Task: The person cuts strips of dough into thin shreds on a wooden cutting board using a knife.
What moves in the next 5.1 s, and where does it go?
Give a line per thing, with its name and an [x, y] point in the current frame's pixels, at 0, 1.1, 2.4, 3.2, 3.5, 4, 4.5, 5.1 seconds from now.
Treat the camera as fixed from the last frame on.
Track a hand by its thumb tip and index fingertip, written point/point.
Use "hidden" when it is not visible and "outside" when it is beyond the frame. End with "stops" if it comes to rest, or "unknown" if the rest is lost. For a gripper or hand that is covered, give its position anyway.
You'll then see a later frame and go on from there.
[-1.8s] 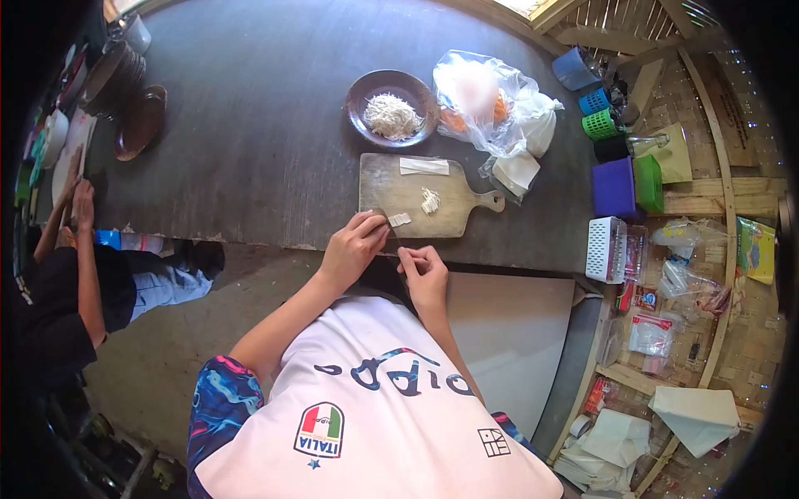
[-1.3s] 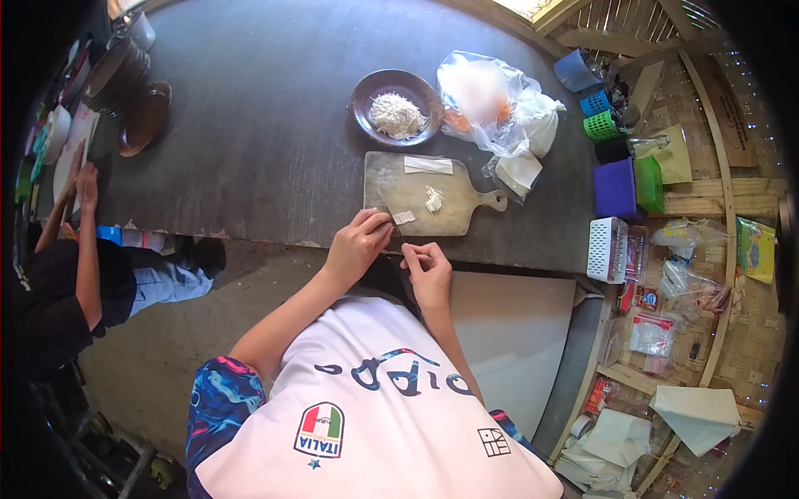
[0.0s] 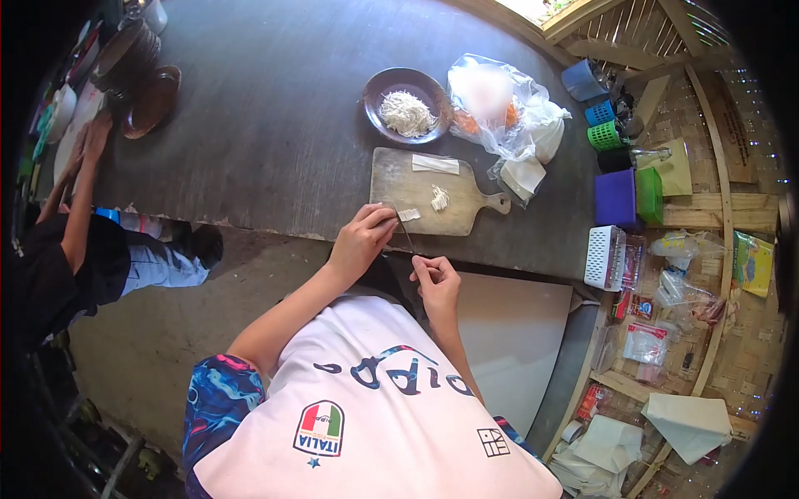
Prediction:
small kitchen knife: [409, 242] [406, 245] [430, 239] [439, 239] [437, 236] [437, 234] [435, 239] [428, 247]
long pale dough strip: [436, 162] [436, 162] [436, 162] [438, 165] [435, 146] [403, 222] [408, 222] hidden
left hand: [393, 229]/[396, 221] [371, 209]/[376, 196] [431, 170]/[432, 153] [434, 165]/[431, 160] [437, 155]/[433, 148] [392, 229]/[398, 214] [400, 235]/[406, 223] [401, 233]/[418, 216]
right hand: [415, 258]/[416, 265] [415, 265]/[416, 270] [438, 259]/[436, 262] [447, 254]/[443, 257] [444, 252]/[440, 256] [443, 251]/[437, 254] [439, 257]/[438, 254] [431, 265]/[435, 265]

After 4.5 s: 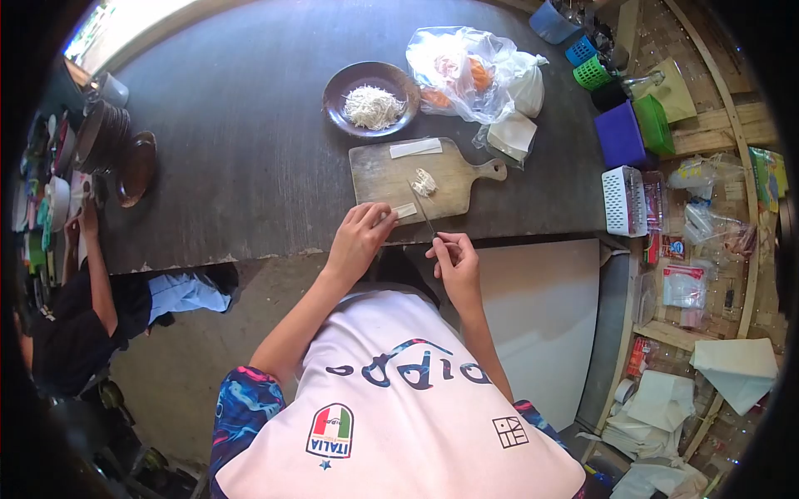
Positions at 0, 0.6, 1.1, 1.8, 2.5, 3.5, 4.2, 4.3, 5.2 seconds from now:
right hand: [435, 241]/[436, 237] [430, 250]/[435, 249] [434, 253]/[439, 255] [428, 233]/[434, 238] [435, 249]/[441, 254] stops

